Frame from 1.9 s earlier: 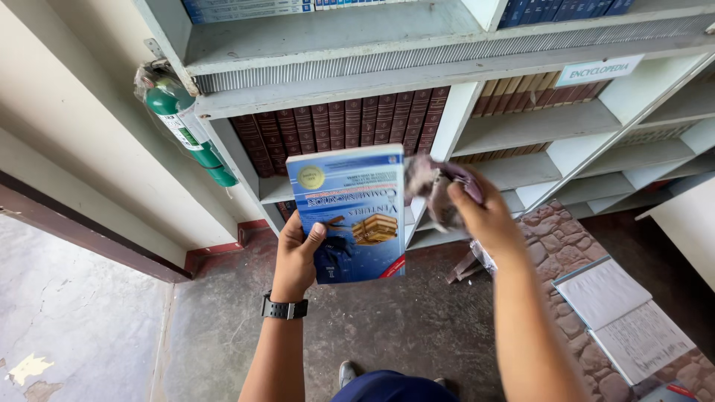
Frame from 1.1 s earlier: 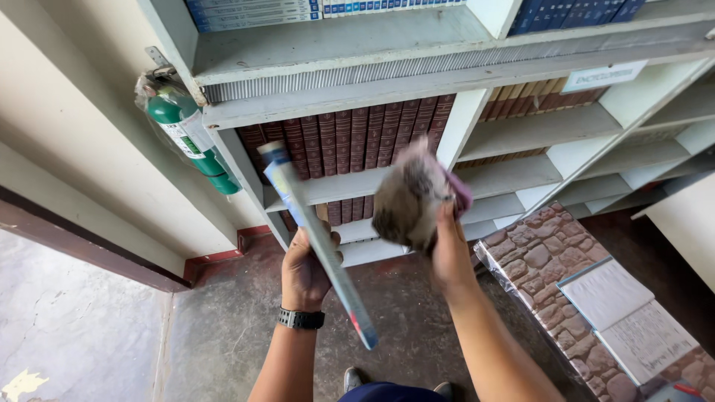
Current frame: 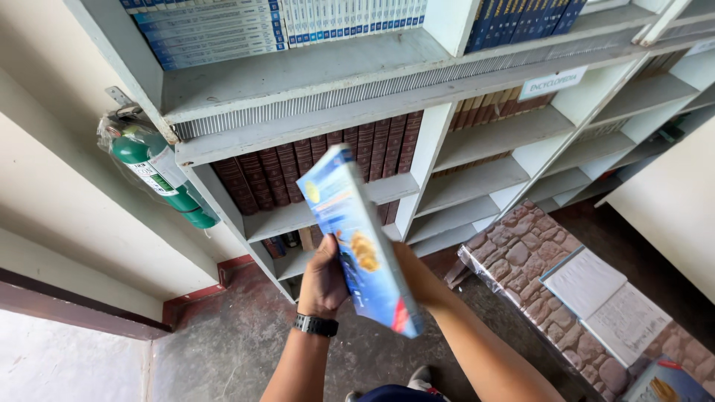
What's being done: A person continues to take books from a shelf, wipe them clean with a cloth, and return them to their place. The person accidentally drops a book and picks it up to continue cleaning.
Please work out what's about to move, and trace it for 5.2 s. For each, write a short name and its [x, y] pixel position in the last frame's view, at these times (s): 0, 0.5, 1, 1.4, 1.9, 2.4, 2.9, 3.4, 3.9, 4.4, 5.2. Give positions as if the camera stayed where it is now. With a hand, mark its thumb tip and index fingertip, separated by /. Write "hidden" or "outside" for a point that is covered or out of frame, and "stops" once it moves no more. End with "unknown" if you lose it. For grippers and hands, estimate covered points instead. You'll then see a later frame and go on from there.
blue paperback textbook: [357, 240] [379, 192] [394, 174] [384, 74] outside outside outside hidden hidden hidden hidden
purple cleaning cloth: hidden hidden hidden [296, 89] [309, 62] [314, 9] [370, 73] [415, 124] [544, 329] outside outside
blue paperback textbook: [668, 386] [668, 386] [668, 386] [668, 386] [668, 386] [668, 386] [668, 386] [668, 386] [668, 386] [668, 386] outside
left hand: [335, 240]/[347, 226] [349, 187]/[361, 184] [360, 172]/[367, 168] [273, 96]/[285, 82] [295, 51]/[297, 39] outside outside [420, 121]/[426, 94] [557, 321]/[561, 306] [545, 390]/[536, 381] [546, 393]/[537, 385]
right hand: [388, 281]/[366, 247] [440, 186]/[420, 178] [444, 166]/[429, 155] [416, 92]/[405, 63] outside outside outside [427, 127]/[424, 110] [557, 331]/[554, 326] outside outside

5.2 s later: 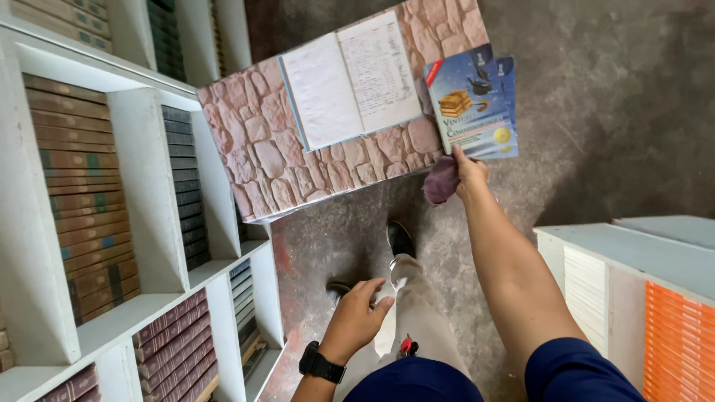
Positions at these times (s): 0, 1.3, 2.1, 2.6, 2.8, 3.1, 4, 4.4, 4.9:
purple cleaning cloth: [441, 180] hidden outside outside outside outside outside outside outside
blue paperback textbook: [469, 100] outside outside outside outside outside outside outside outside
left hand: [392, 304]/[386, 285] outside outside outside outside outside outside outside outside
right hand: [455, 142]/[461, 150] [239, 363]/[218, 370] outside outside outside outside outside outside outside

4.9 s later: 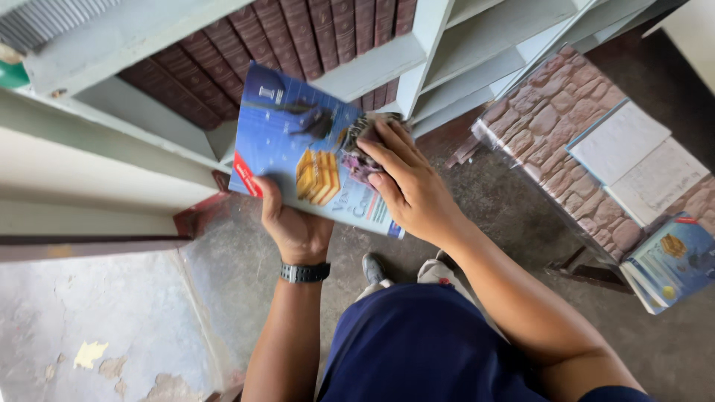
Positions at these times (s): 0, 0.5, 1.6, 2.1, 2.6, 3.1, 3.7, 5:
purple cleaning cloth: [366, 145] [323, 128] [393, 182] [408, 142] [425, 127] [381, 164] [372, 186] [349, 186]
blue paperback textbook: [318, 151] [346, 189] [283, 144] [309, 135] [330, 140] [341, 194] [270, 143] [297, 199]
left hand: [249, 175]/[287, 144] [279, 193]/[322, 164] [177, 174]/[211, 140] [222, 164]/[253, 140] [212, 189]/[243, 160] [339, 204]/[332, 207] [221, 168]/[230, 164] [294, 160]/[323, 131]
right hand: [374, 180]/[358, 148] [329, 162]/[312, 125] [402, 157]/[389, 152] [399, 132]/[414, 113] [402, 151]/[404, 137] [389, 188]/[373, 170] [361, 199]/[364, 190] [338, 254]/[295, 229]

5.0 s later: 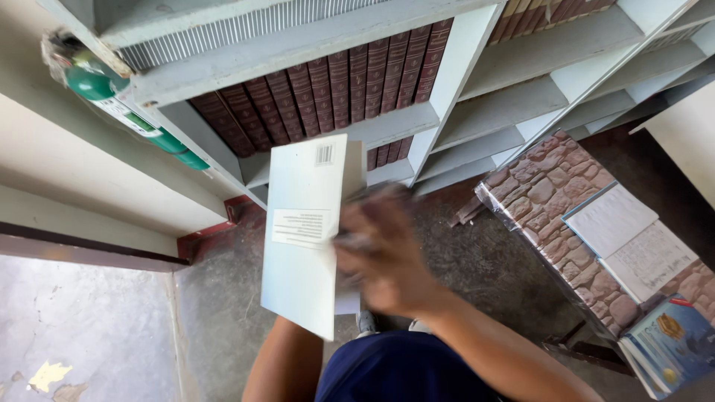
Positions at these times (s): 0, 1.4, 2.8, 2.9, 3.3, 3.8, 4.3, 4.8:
purple cleaning cloth: [374, 212] [383, 307] [311, 296] [311, 295] [296, 289] [245, 254] [121, 291] [122, 268]
blue paperback textbook: [311, 232] [246, 286] [260, 275] [263, 274] [248, 273] [178, 297] [113, 311] [73, 316]
left hand: [321, 192]/[349, 171] outside [281, 304]/[277, 304] [284, 302]/[275, 304] [282, 301]/[268, 298] [231, 321]/[235, 316] [172, 335]/[165, 316] [157, 348]/[150, 322]
right hand: [357, 271]/[322, 244] [359, 308]/[351, 298] [299, 289]/[305, 280] [299, 290]/[304, 280] [280, 287]/[282, 281] [228, 294]/[226, 297] [104, 352]/[95, 322] [119, 309]/[103, 294]

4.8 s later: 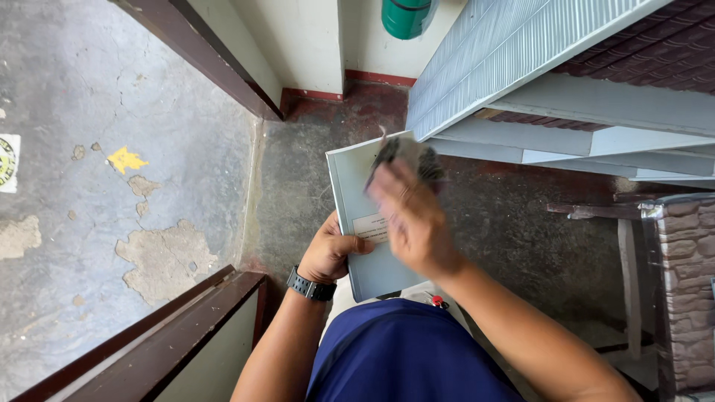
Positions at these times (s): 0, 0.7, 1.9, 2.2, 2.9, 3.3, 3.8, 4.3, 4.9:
purple cleaning cloth: [404, 168] [427, 191] [449, 235] [451, 238] [478, 236] [496, 206] [578, 229] [685, 237] [668, 293]
blue paperback textbook: [380, 218] [411, 265] [413, 291] [414, 295] [416, 275] [450, 276] [580, 267] [678, 258] [659, 303]
left hand: [379, 256]/[374, 224] [393, 291]/[394, 263] [383, 307]/[392, 267] [385, 308]/[394, 270] [387, 287]/[390, 254] [414, 288]/[416, 254] [515, 281]/[509, 239] [491, 294]/[482, 280] [599, 257]/[568, 238]
right hand: [385, 212]/[374, 187] [427, 207]/[409, 199] [423, 232]/[420, 214] [424, 233]/[422, 218] [481, 232]/[479, 210] [465, 227]/[450, 211] [589, 208]/[563, 208] [642, 234]/[650, 222] [619, 282]/[633, 277]

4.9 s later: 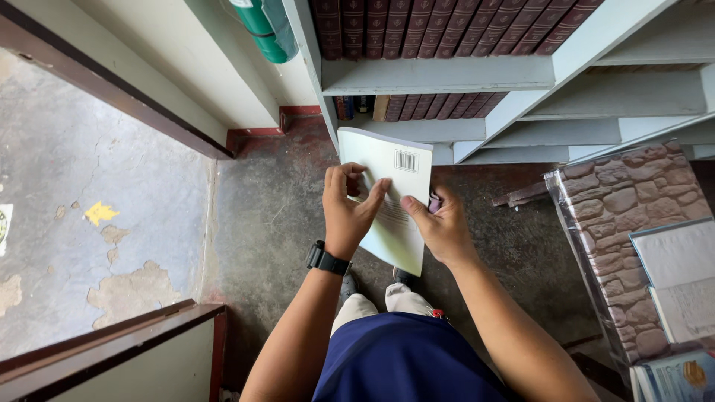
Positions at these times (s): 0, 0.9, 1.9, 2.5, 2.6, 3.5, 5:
purple cleaning cloth: [435, 203] [408, 211] [369, 221] [351, 215] [399, 226] [369, 162] [443, 197]
blue paperback textbook: [385, 199] [367, 199] [315, 204] [310, 203] [298, 202] [332, 232] [317, 206]
left hand: [386, 188]/[361, 177] [364, 184]/[357, 173] [282, 188]/[318, 169] [272, 192]/[298, 175] [266, 182]/[298, 176] [289, 205]/[341, 196] [274, 203]/[285, 197]
right hand: [393, 201]/[404, 195] [369, 206]/[380, 200] [367, 234]/[359, 218] [328, 269]/[320, 245] [391, 244]/[394, 243] [360, 179]/[363, 168] [469, 202]/[464, 190]

